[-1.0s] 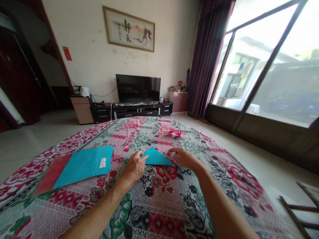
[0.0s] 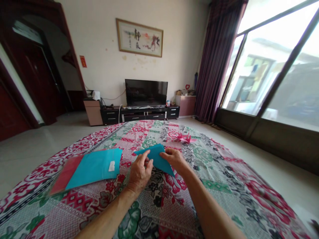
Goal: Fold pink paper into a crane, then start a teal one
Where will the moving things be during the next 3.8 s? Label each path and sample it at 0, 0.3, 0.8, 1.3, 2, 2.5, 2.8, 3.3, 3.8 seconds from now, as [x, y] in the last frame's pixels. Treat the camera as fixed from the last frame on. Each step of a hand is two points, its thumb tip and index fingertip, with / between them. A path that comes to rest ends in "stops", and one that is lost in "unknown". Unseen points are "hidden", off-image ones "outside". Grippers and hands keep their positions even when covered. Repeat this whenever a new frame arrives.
teal origami paper sheet: [157, 157] [151, 155] [147, 156] [154, 156] [156, 159] [154, 154] [154, 159] [154, 157] [156, 160]
left hand: [151, 160]/[151, 151] [145, 149]/[138, 143] [143, 154]/[139, 143] [139, 156]/[143, 147] [142, 163]/[150, 158] [150, 165]/[154, 162] [152, 168]/[154, 170] [149, 161]/[147, 164] [150, 160]/[152, 158]
right hand: [161, 153]/[161, 156] [155, 154]/[155, 155] [147, 167]/[148, 153] [164, 151]/[162, 149] [171, 159]/[164, 153] [167, 157]/[164, 157] [169, 162]/[161, 156] [167, 159]/[167, 165] [168, 162]/[166, 164]

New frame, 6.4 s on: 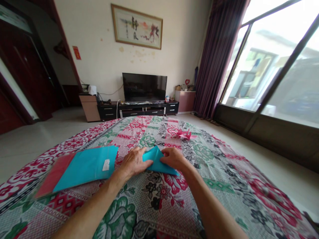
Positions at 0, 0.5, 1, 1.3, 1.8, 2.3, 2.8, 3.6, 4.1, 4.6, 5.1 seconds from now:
teal origami paper sheet: [157, 161] [153, 159] [153, 159] [153, 159] [154, 159] [153, 160] [148, 165] [145, 166] [142, 159] [142, 148] [142, 147]
left hand: [151, 160]/[147, 150] [148, 151]/[139, 158] [148, 150]/[138, 156] [149, 151]/[138, 156] [149, 150]/[138, 157] [149, 151]/[140, 159] [149, 150]/[149, 151] [145, 150]/[144, 154] [142, 145]/[142, 148] [137, 137]/[137, 137] [136, 137]/[136, 136]
right hand: [163, 159]/[161, 159] [157, 155]/[160, 158] [156, 151]/[162, 157] [157, 150]/[163, 157] [157, 150]/[164, 157] [157, 151]/[164, 158] [153, 155]/[156, 161] [155, 163]/[155, 164] [161, 158]/[159, 152] [161, 145]/[160, 143] [163, 145]/[161, 143]

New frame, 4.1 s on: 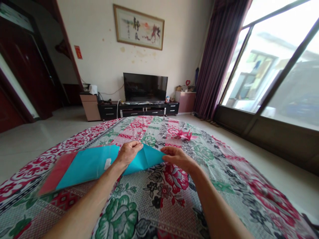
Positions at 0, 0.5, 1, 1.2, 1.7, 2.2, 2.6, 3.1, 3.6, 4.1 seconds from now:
teal origami paper sheet: [144, 159] [144, 147] [144, 147] [143, 147] [144, 148] [148, 150] [150, 158] [159, 154] [160, 148] [159, 148]
left hand: [144, 145]/[143, 147] [139, 137]/[138, 137] [138, 137]/[138, 136] [138, 136]/[137, 135] [138, 137]/[138, 137] [144, 139]/[145, 139] [151, 145]/[155, 144] [145, 139]/[147, 142] [147, 144]/[143, 133] [146, 143]/[140, 131]
right hand: [162, 158]/[160, 152] [163, 146]/[161, 143] [164, 145]/[162, 143] [165, 145]/[162, 143] [168, 144]/[163, 146] [165, 139]/[165, 131] [153, 149]/[149, 145] [162, 145]/[160, 145] [167, 140]/[166, 138] [166, 141]/[165, 140]

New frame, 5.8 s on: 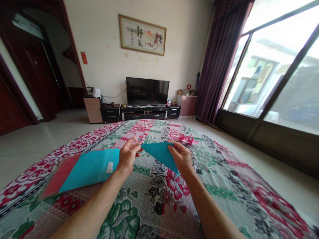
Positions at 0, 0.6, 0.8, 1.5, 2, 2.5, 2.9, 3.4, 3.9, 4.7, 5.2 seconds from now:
teal origami paper sheet: [161, 153] [166, 164] [166, 165] [165, 167] [163, 167] stops
left hand: [142, 145]/[137, 137] [142, 159]/[144, 153] [141, 158]/[145, 159] [143, 161]/[145, 164] [143, 162]/[145, 164] [143, 163]/[145, 164] [150, 160]/[145, 165] [151, 163]/[145, 163] [145, 162]/[144, 164] [138, 158]/[141, 158] [155, 165]/[155, 164]
right hand: [169, 146]/[167, 145] [169, 155]/[167, 155] [169, 157]/[167, 158] [170, 159]/[167, 161] [169, 160]/[167, 160] [168, 159]/[166, 160] [165, 161]/[167, 159] [162, 165]/[166, 160] stops

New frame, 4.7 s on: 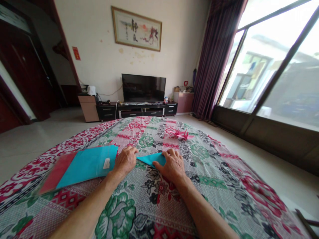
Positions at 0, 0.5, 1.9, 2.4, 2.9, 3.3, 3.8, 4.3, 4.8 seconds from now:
teal origami paper sheet: [156, 159] [157, 160] [158, 159] [158, 161] [161, 162] [162, 162] [159, 159] [156, 154] [154, 157]
left hand: [134, 153]/[138, 153] [151, 159]/[151, 158] [155, 162]/[155, 160] [152, 163]/[150, 158] [147, 162]/[148, 156] [141, 159]/[147, 156] [152, 163]/[148, 156] [149, 156]/[150, 140] [140, 159]/[145, 160]
right hand: [155, 161]/[162, 154] [156, 161]/[162, 154] [159, 160]/[162, 154] [168, 161]/[164, 152] [178, 163]/[173, 156] [177, 160]/[173, 161] [166, 158]/[168, 156] [164, 156]/[163, 155] [166, 161]/[159, 161]

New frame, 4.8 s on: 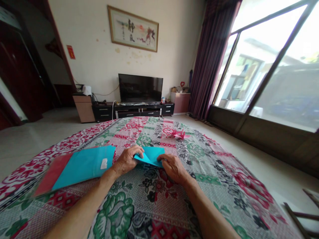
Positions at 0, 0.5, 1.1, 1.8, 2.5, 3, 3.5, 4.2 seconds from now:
left hand: [138, 159]/[142, 159] [131, 159]/[140, 159] [129, 159]/[140, 159] [128, 169]/[135, 167] [135, 168]/[139, 165] [137, 164]/[135, 168] [144, 167]/[141, 170] [144, 166]/[141, 171]
right hand: [164, 160]/[156, 160] [163, 164]/[157, 166] [168, 173]/[156, 167] [162, 167]/[159, 170] [161, 162]/[163, 167] [160, 160]/[161, 164] [166, 159]/[167, 162] [167, 159]/[165, 161]

